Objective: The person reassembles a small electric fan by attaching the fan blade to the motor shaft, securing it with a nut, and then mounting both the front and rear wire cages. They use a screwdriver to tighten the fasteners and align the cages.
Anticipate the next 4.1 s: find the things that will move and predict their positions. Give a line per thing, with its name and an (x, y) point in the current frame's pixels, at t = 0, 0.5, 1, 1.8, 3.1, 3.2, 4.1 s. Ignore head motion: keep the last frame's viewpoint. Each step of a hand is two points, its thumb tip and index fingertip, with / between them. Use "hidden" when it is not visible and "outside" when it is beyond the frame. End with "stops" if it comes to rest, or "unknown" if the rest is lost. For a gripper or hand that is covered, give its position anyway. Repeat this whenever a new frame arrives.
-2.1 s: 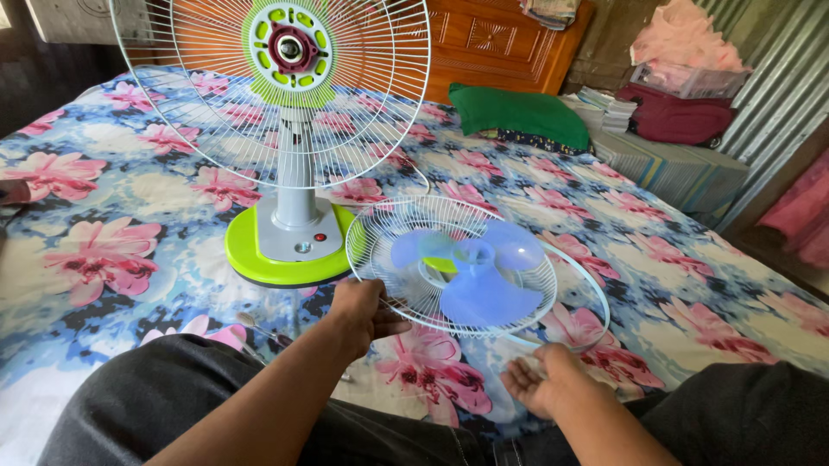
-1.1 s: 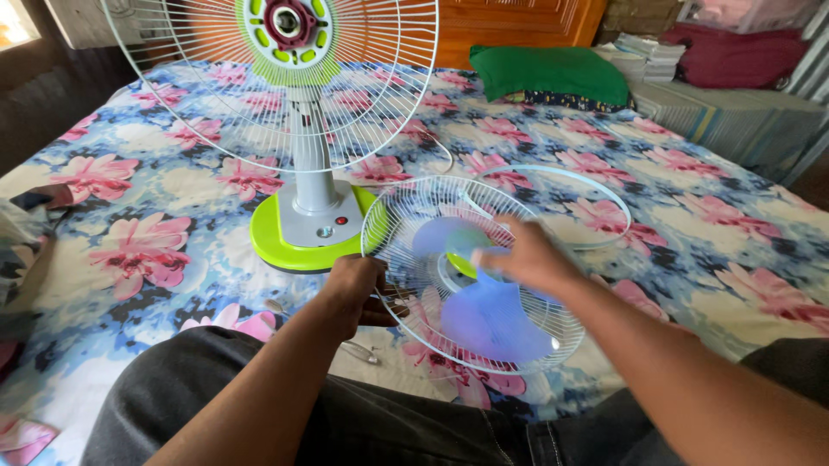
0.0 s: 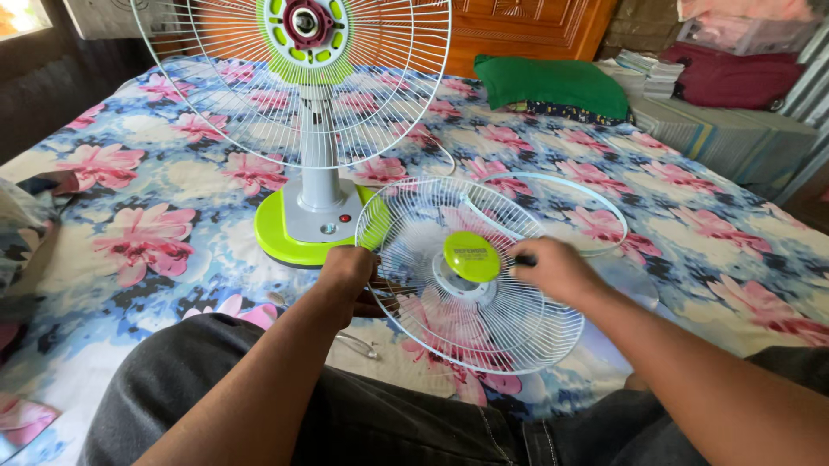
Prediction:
white wire front fan cage: (469, 276) (494, 288) (441, 275) (471, 300) (469, 309) stops
lime green round cage cap: (471, 256) (493, 265) (605, 235) (461, 301) stops
black blade nut: (525, 260) (558, 277) (598, 296) stops
left hand: (375, 265)/(376, 268) (387, 264)/(394, 268) (350, 237)/(355, 248) (362, 274)/(369, 277) (373, 262)/(370, 272) (366, 272)/(372, 264) (369, 273)/(366, 246)
right hand: (513, 272)/(513, 252) (491, 275)/(501, 233) (633, 210)/(586, 217) (561, 262)/(550, 274) (562, 293)/(551, 280) (562, 297)/(550, 285) (565, 304)/(551, 291)

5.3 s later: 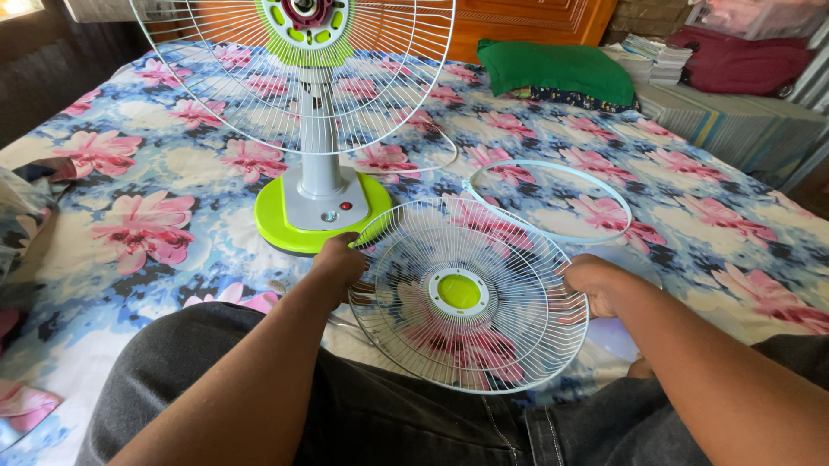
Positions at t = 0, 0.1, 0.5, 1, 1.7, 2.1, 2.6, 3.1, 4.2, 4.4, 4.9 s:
left hand: (360, 263)/(358, 234) (360, 263)/(359, 232) (359, 264)/(360, 231) (360, 266)/(358, 233) (359, 263)/(359, 229) (360, 264)/(358, 227) (374, 265)/(345, 232) (369, 259)/(341, 242) (478, 323)/(467, 312) (484, 324)/(463, 316) (477, 329)/(468, 316)
right hand: (563, 291)/(548, 277) (562, 291)/(549, 277) (563, 289)/(551, 276) (555, 279)/(543, 283) (555, 288)/(542, 290) (559, 300)/(545, 293) (592, 258)/(588, 258) (582, 272)/(582, 269) (491, 300)/(489, 294) (489, 304)/(485, 298) (486, 306)/(485, 303)

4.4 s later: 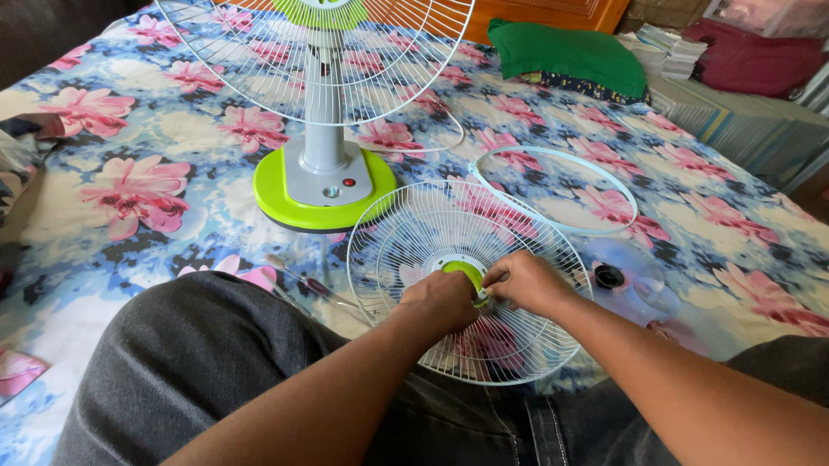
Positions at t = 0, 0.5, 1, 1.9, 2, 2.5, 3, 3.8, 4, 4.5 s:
left hand: (485, 311)/(463, 302) (477, 315)/(468, 302) (474, 315)/(464, 305) (485, 296)/(464, 293) (471, 253)/(468, 269) (426, 221)/(451, 245) (471, 276)/(473, 276) (454, 295)/(450, 292) (455, 297)/(444, 290) (468, 299)/(450, 289)
right hand: (489, 292)/(484, 285) (486, 293)/(484, 290) (487, 294)/(485, 287) (482, 284)/(487, 283) (485, 266)/(487, 268) (462, 279)/(460, 275) (484, 260)/(475, 261) (496, 316)/(509, 311) (502, 306)/(506, 307) (470, 251)/(471, 253)

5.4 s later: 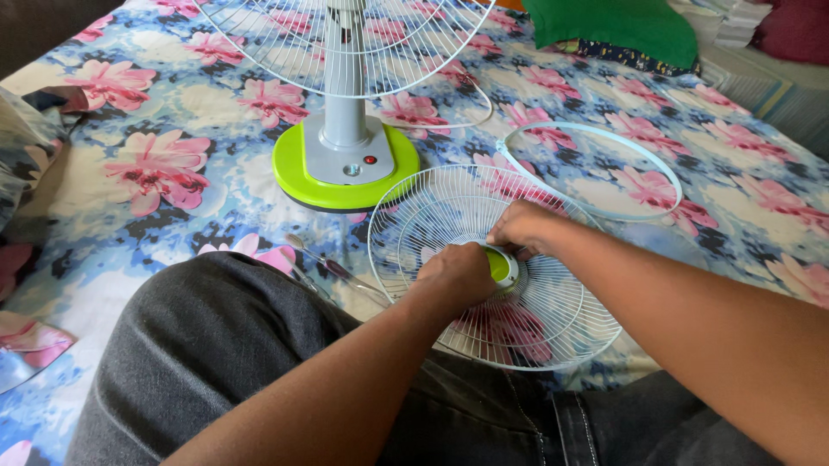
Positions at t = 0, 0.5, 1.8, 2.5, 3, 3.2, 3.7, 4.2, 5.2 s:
slim clear-handled screwdriver: (307, 280) hidden hidden hidden hidden hidden hidden hidden (464, 194)
left hand: (501, 284)/(474, 273) (359, 183)/(348, 180) (360, 213)/(341, 219) (371, 215)/(349, 222) (373, 210)/(350, 216) (373, 210)/(349, 216) (348, 207)/(324, 214) (303, 259)/(289, 259) (443, 187)/(439, 183)
right hand: (488, 240)/(489, 242) (588, 195)/(577, 189) (600, 241)/(596, 235) (578, 178)/(570, 171) (463, 271)/(456, 261) (462, 270)/(455, 261) (464, 269)/(460, 261) (456, 269)/(464, 265) (504, 190)/(489, 189)

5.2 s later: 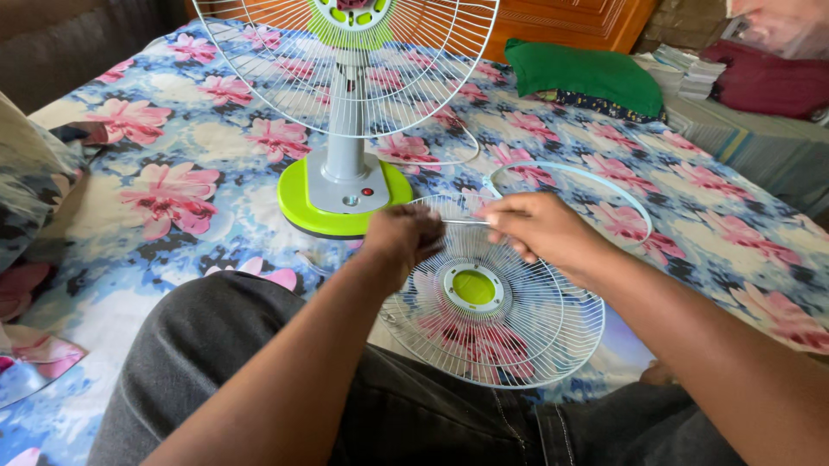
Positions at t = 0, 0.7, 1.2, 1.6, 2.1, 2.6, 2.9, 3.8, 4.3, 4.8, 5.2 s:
slim clear-handled screwdriver: (456, 223) (490, 275) (477, 270) (468, 268) (467, 267) (466, 265) (466, 264) (466, 263) stops
left hand: (437, 218)/(433, 214) (446, 295)/(451, 287) (443, 292)/(454, 285) (445, 290)/(452, 287) (444, 289)/(452, 285) (442, 290)/(450, 284) (443, 289)/(450, 287) (444, 282)/(439, 285) stops
right hand: (491, 220)/(477, 219) (503, 276)/(498, 270) (489, 259)/(489, 261) (472, 254)/(481, 254) (474, 254)/(490, 247) (469, 251)/(480, 244) (467, 247)/(480, 242) (471, 248)/(478, 243) (470, 258)/(466, 245) (458, 260)/(450, 229) (472, 258)/(470, 247)

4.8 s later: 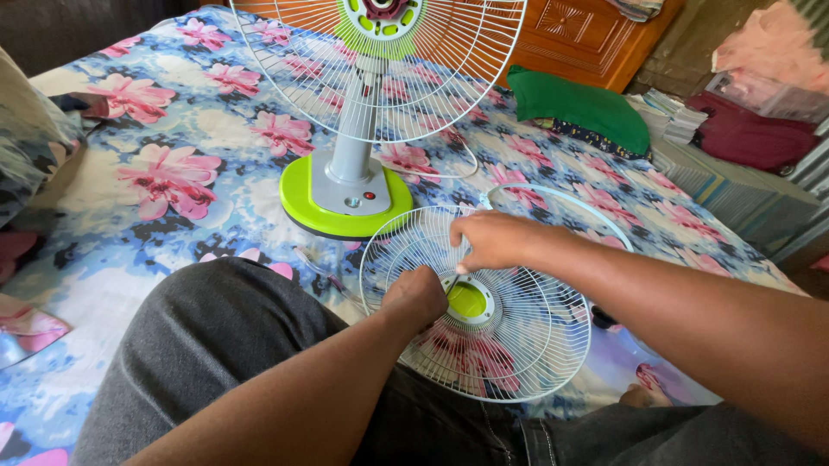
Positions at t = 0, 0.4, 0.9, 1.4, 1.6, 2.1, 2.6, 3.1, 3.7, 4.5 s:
right hand: (457, 272)/(451, 240) (470, 271)/(469, 259) (452, 259)/(479, 262) (465, 280)/(456, 264) (455, 267)/(463, 262) (460, 264)/(475, 267) (463, 279)/(467, 264) (447, 262)/(459, 244) (446, 273)/(458, 260) (473, 279)/(477, 271)

